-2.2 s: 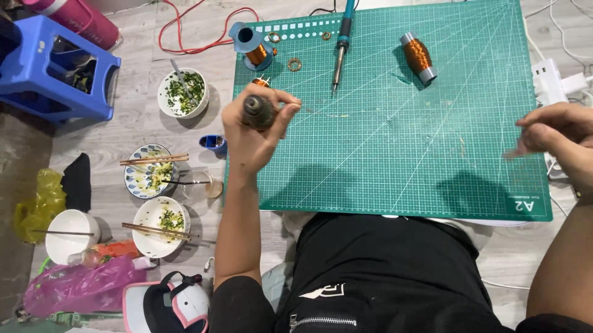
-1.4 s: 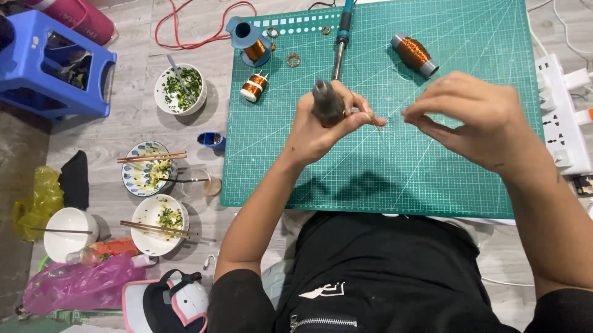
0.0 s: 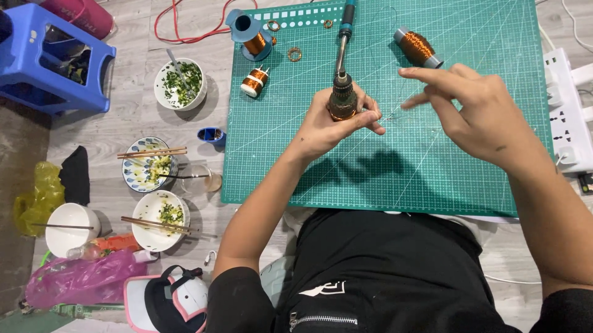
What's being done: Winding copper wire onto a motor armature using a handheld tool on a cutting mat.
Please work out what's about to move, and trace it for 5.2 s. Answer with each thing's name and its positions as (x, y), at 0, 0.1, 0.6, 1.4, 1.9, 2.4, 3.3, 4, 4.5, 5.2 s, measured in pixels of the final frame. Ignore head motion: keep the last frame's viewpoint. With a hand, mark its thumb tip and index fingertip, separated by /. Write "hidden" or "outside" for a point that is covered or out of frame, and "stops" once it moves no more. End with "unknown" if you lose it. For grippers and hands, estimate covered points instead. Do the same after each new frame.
motor armature with copper windings: (342, 102) (343, 102) (347, 103) (352, 100) (355, 99) (368, 110) (365, 109) (363, 108) (368, 113) (364, 110)
thin copper wire strand: (389, 117) (389, 118) (393, 115) (390, 101) (385, 106) (407, 102) (412, 107) (408, 114) (409, 111) (412, 119)
left hand: (374, 120)/(368, 111) (376, 121)/(371, 113) (381, 120)/(376, 113) (376, 112)/(373, 104) (374, 114)/(373, 105) (382, 131)/(380, 125) (382, 127)/(378, 122) (379, 126)/(376, 122) (383, 129)/(380, 124) (381, 126)/(379, 116)
right hand: (433, 100)/(402, 72) (428, 94)/(405, 75) (416, 109)/(406, 99) (407, 107)/(403, 103) (402, 113)/(400, 111) (432, 81)/(433, 41) (489, 68)/(476, 64) (481, 77)/(484, 55) (457, 74)/(451, 74) (461, 104)/(451, 100)

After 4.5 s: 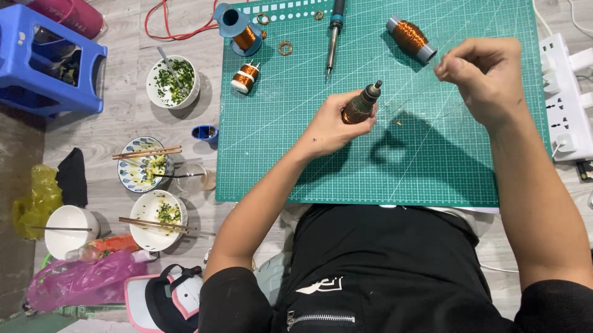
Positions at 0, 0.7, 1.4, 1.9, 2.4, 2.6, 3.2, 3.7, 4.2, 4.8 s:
motor armature with copper windings: (359, 107) (354, 105) (361, 106) (362, 108) (348, 93) (347, 92) (354, 114) (357, 112) (365, 107) (361, 107)
thin copper wire strand: (400, 105) (404, 113) (391, 110) (388, 111) (388, 101) (386, 105) (391, 115) (395, 118) (401, 122) (401, 117)
left hand: (374, 124)/(371, 119) (372, 121)/(370, 110) (380, 116)/(376, 99) (381, 118)/(379, 105) (371, 101)/(369, 96) (371, 99)/(366, 96) (378, 119)/(374, 109) (380, 125)/(377, 112) (387, 121)/(384, 117) (382, 120)/(382, 108)
right hand: (448, 65)/(442, 65) (451, 96)/(441, 92) (408, 120)/(427, 92) (399, 107)/(399, 104) (414, 99)/(400, 101) (397, 137)/(388, 117) (422, 130)/(389, 104) (411, 132)/(436, 129) (427, 121)/(418, 127) (442, 137)/(424, 107)

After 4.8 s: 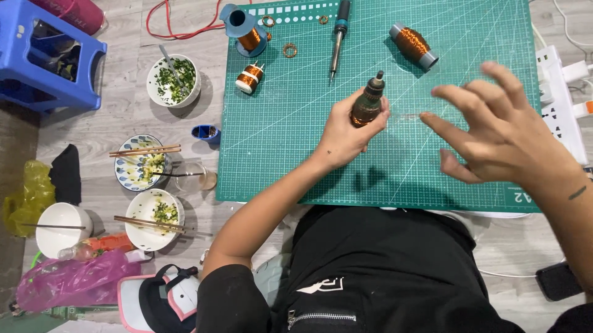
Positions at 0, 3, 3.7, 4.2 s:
motor armature with copper windings: (366, 106) (118, 43) (302, 65) (363, 67)
thin copper wire strand: (406, 117) (324, 40) (383, 103) (386, 88)
left hand: (388, 119)/(387, 108) (153, 22)/(137, 27) (338, 79)/(328, 69) (385, 80)/(381, 72)
right hand: (446, 138)/(428, 108) outside/(581, 61) (538, 90)/(562, 52) (389, 98)/(392, 82)

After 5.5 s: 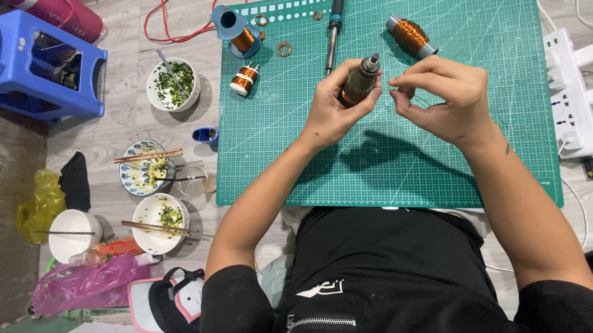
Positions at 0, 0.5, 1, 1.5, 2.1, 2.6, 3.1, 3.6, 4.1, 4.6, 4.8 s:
motor armature with copper windings: (359, 85) (361, 87) (350, 81) (351, 78) (353, 78) (358, 81) (358, 82) (346, 76) (336, 86) (323, 108) (322, 107)
thin copper wire strand: (388, 90) (387, 94) (393, 91) (393, 86) (397, 90) (397, 83) (378, 86) (374, 87) (366, 103) (343, 125) (346, 122)
left hand: (381, 94)/(378, 69) (384, 99)/(383, 69) (375, 88)/(373, 70) (372, 86)/(372, 68) (375, 88)/(375, 69) (379, 90)/(378, 78) (377, 91)/(379, 77) (354, 74)/(363, 68) (347, 91)/(343, 87) (322, 128)/(315, 105) (320, 127)/(313, 102)
right hand: (398, 90)/(392, 80) (398, 94)/(392, 89) (402, 95)/(409, 76) (405, 89)/(404, 79) (420, 72)/(422, 62) (428, 65)/(414, 61) (381, 86)/(382, 77) (385, 84)/(384, 84) (379, 103)/(374, 100) (349, 122)/(350, 124) (352, 119)/(353, 120)

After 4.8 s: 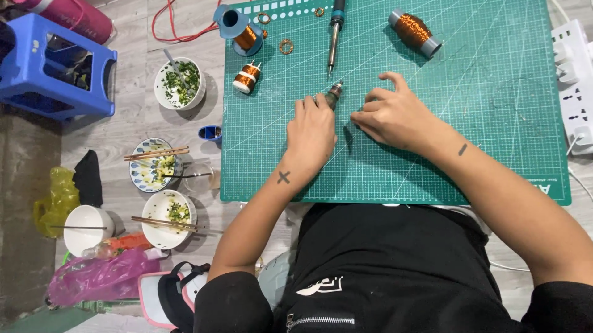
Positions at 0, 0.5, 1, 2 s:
motor armature with copper windings: (327, 105) (326, 107) (325, 110) (321, 118)
thin copper wire strand: (351, 119) (362, 118) (384, 105) (390, 92)
left hand: (325, 126)/(317, 101) (321, 122)/(316, 102) (360, 109)/(363, 82) (367, 95)/(339, 99)
right hand: (356, 117)/(358, 118) (371, 118)/(366, 114) (394, 107)/(384, 93) (411, 89)/(412, 90)

